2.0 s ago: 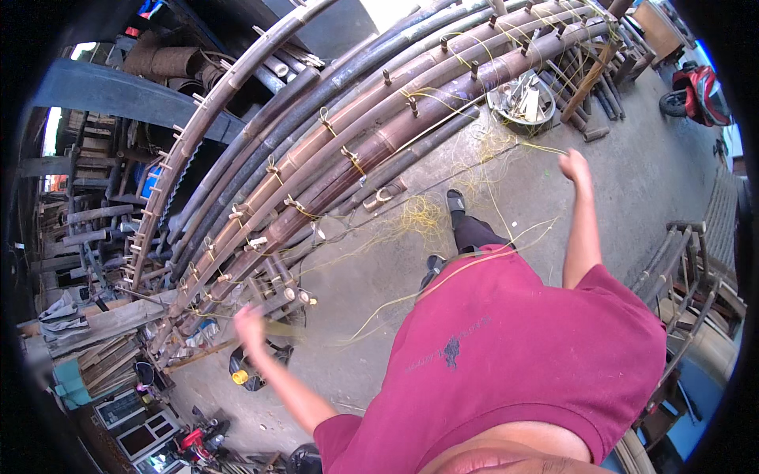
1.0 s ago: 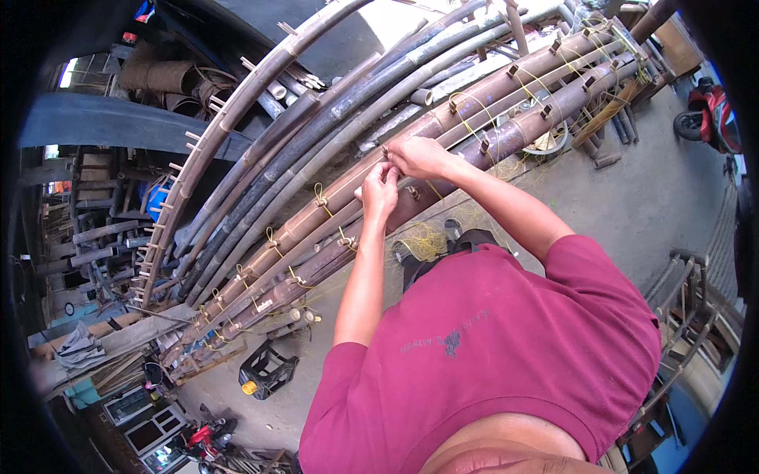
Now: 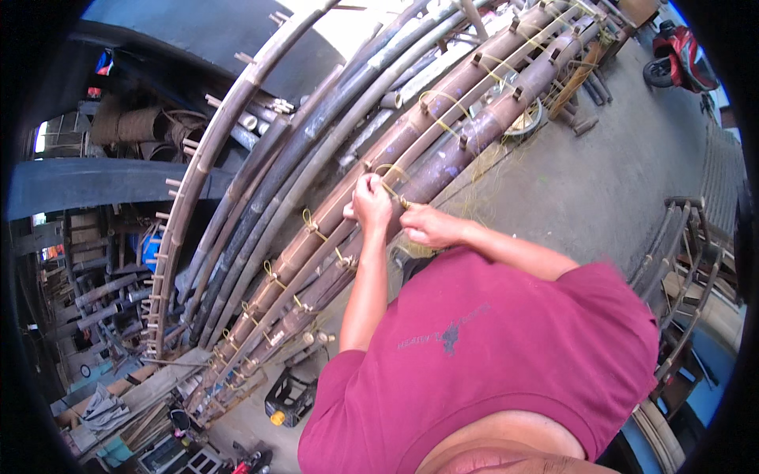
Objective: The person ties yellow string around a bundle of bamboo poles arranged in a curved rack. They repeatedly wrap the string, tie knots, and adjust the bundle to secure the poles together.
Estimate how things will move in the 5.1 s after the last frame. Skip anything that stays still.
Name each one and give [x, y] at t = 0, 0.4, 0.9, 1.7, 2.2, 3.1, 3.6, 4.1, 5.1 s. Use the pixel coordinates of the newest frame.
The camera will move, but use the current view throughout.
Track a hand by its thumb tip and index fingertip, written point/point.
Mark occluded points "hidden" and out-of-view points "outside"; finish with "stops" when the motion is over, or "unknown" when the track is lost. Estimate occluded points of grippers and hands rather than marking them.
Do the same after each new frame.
yellow string: [391, 193] [369, 180] [330, 226] [332, 238] [316, 315] [288, 289] [298, 379] [409, 351] [377, 186]
yellow string: [324, 237] [324, 237] [324, 237] [324, 237] [324, 237] [324, 237] [324, 237] [324, 237] [339, 207]
left hand: [373, 178]/[376, 181] [350, 133]/[348, 134] [312, 201]/[312, 212] [334, 242]/[343, 236] [314, 376]/[347, 349] [250, 276]/[254, 278] [115, 376]/[115, 368] [290, 377]/[282, 369] [333, 234]/[333, 228]
right hand: [408, 235]/[413, 232] [406, 235]/[402, 235] [429, 235]/[441, 242] [324, 241]/[334, 237] [301, 285]/[285, 282] [340, 133]/[335, 144] [597, 282]/[588, 288] [486, 247]/[496, 227] [319, 218]/[325, 216]

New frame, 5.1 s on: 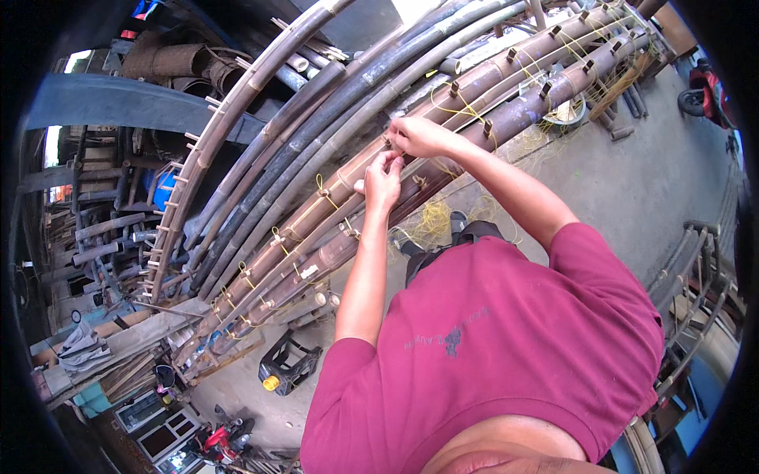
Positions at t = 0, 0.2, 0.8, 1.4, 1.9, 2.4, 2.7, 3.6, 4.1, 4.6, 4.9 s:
yellow string: [393, 152] [400, 150] [413, 171] [402, 158] [338, 207] [331, 211] [332, 219] [427, 386] [406, 159] stops
yellow string: [332, 205] [332, 205] [332, 205] [332, 205] [332, 205] [332, 205] [332, 205] [332, 205] [332, 205] [359, 193] [356, 189]
left hand: [402, 159]/[400, 155] [398, 156]/[399, 156] [397, 157]/[397, 159] [371, 114]/[369, 119] [319, 180]/[323, 184] [320, 199]/[331, 190] [314, 198]/[322, 197] [151, 416]/[146, 419] [355, 318]/[349, 290] [349, 214]/[346, 205] [349, 206]/[346, 201]
right hand: [393, 136]/[398, 137] [409, 148]/[407, 142] [426, 217]/[437, 214] [446, 187]/[444, 194] [372, 234]/[374, 225] [339, 208]/[346, 202] [319, 204]/[341, 211] [604, 219]/[601, 206] [432, 206]/[436, 185] [343, 205]/[348, 199] [339, 192]/[341, 188]

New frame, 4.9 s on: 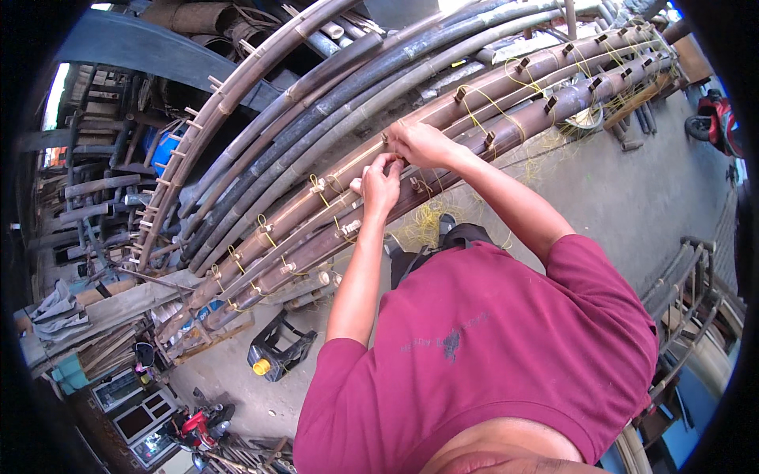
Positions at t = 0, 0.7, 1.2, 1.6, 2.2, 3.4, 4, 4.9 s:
yellow string: [394, 154] [398, 156] [405, 171] [399, 163] [335, 214] [384, 256] [421, 343] [408, 156]
left hand: [401, 162]/[396, 157] [395, 157]/[397, 157] [389, 148]/[395, 151] [357, 114]/[349, 118] [308, 187]/[314, 190] [277, 257]/[273, 240] [175, 411]/[177, 407] [337, 206]/[336, 197]
right hand: [396, 144]/[397, 140] [401, 152]/[405, 148] [418, 219]/[424, 219] [454, 196]/[451, 198] [355, 245]/[362, 236] [598, 265]/[590, 240] [545, 222]/[541, 223] [330, 193]/[338, 190]

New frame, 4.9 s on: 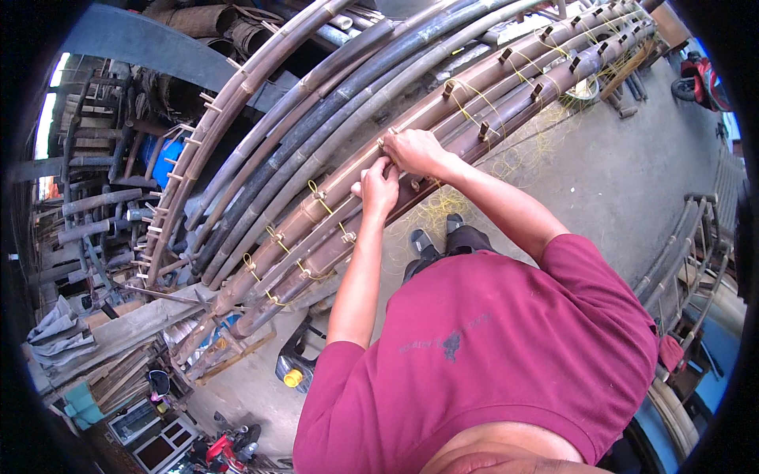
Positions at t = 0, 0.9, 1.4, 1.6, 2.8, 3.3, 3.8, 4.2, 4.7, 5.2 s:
yellow string: [389, 156] [398, 153] [394, 157] [396, 163] [334, 203] [370, 148] [415, 352] [401, 164] stops
left hand: [396, 166]/[392, 158] [390, 156]/[391, 158] [356, 101]/[361, 103] [358, 113]/[352, 117] [316, 211]/[319, 197] [307, 250]/[338, 189] [112, 372]/[103, 374] [268, 352]/[266, 345] [342, 217]/[337, 205] [344, 214]/[339, 204]
right hand: [391, 149]/[397, 148] [407, 147]/[408, 146] [427, 224]/[432, 222] [449, 191]/[446, 196] [318, 195]/[299, 214] [378, 244]/[330, 258] [589, 233]/[584, 224] [487, 237]/[491, 226] [366, 210]/[369, 206] [333, 199]/[334, 199]

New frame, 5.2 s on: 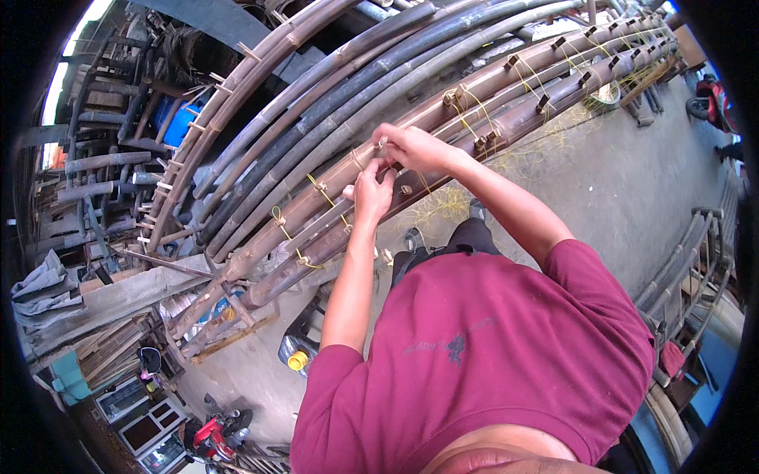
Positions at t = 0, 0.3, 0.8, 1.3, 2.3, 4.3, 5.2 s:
yellow string: [385, 156] [386, 158] [386, 162] [393, 156] [334, 204] [443, 353] [389, 166]
left hand: [396, 171]/[389, 162] [391, 167]/[387, 164] [386, 166]/[385, 165] [385, 163]/[387, 165] [324, 171]/[320, 186] [214, 443]/[215, 440] [346, 208]/[341, 199]
right hand: [390, 151]/[390, 152] [393, 149]/[391, 151] [391, 162]/[391, 157] [396, 165]/[397, 165] [363, 237]/[378, 222] [542, 223]/[540, 221] [337, 193]/[346, 190]

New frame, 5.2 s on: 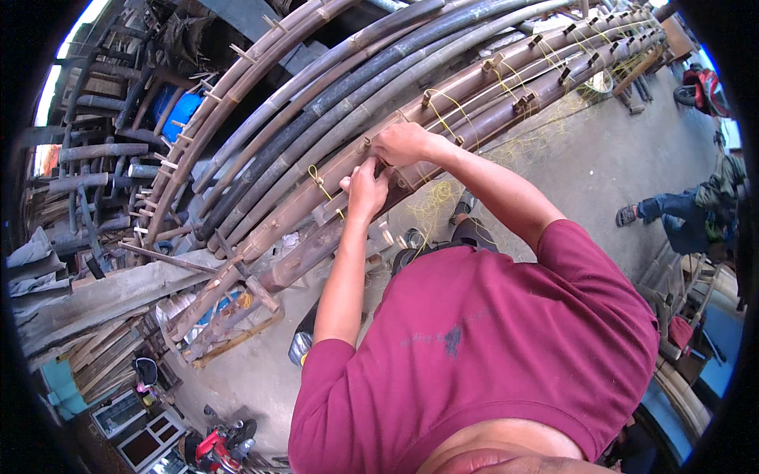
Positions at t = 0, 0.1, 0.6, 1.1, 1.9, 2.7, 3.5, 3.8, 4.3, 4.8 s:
yellow string: [379, 160] [379, 158] [378, 157] [393, 162] [333, 198] [331, 205] [542, 221] [407, 232] [451, 329] [362, 197]
left hand: [389, 169]/[382, 162] [389, 168]/[380, 162] [379, 161]/[382, 160] [378, 160]/[380, 163] [318, 155]/[304, 170] [332, 200]/[342, 194] [427, 253]/[433, 213] [55, 281]/[53, 270] [133, 413]/[129, 409] [343, 244]/[337, 226]
right hand: [381, 153]/[388, 152] [379, 148]/[385, 149] [381, 157]/[382, 154] [401, 190]/[403, 195] [402, 197]/[421, 191] [339, 193]/[341, 190] [711, 214]/[718, 194] [631, 155]/[629, 146] [567, 201]/[568, 208] [383, 194]/[385, 183]

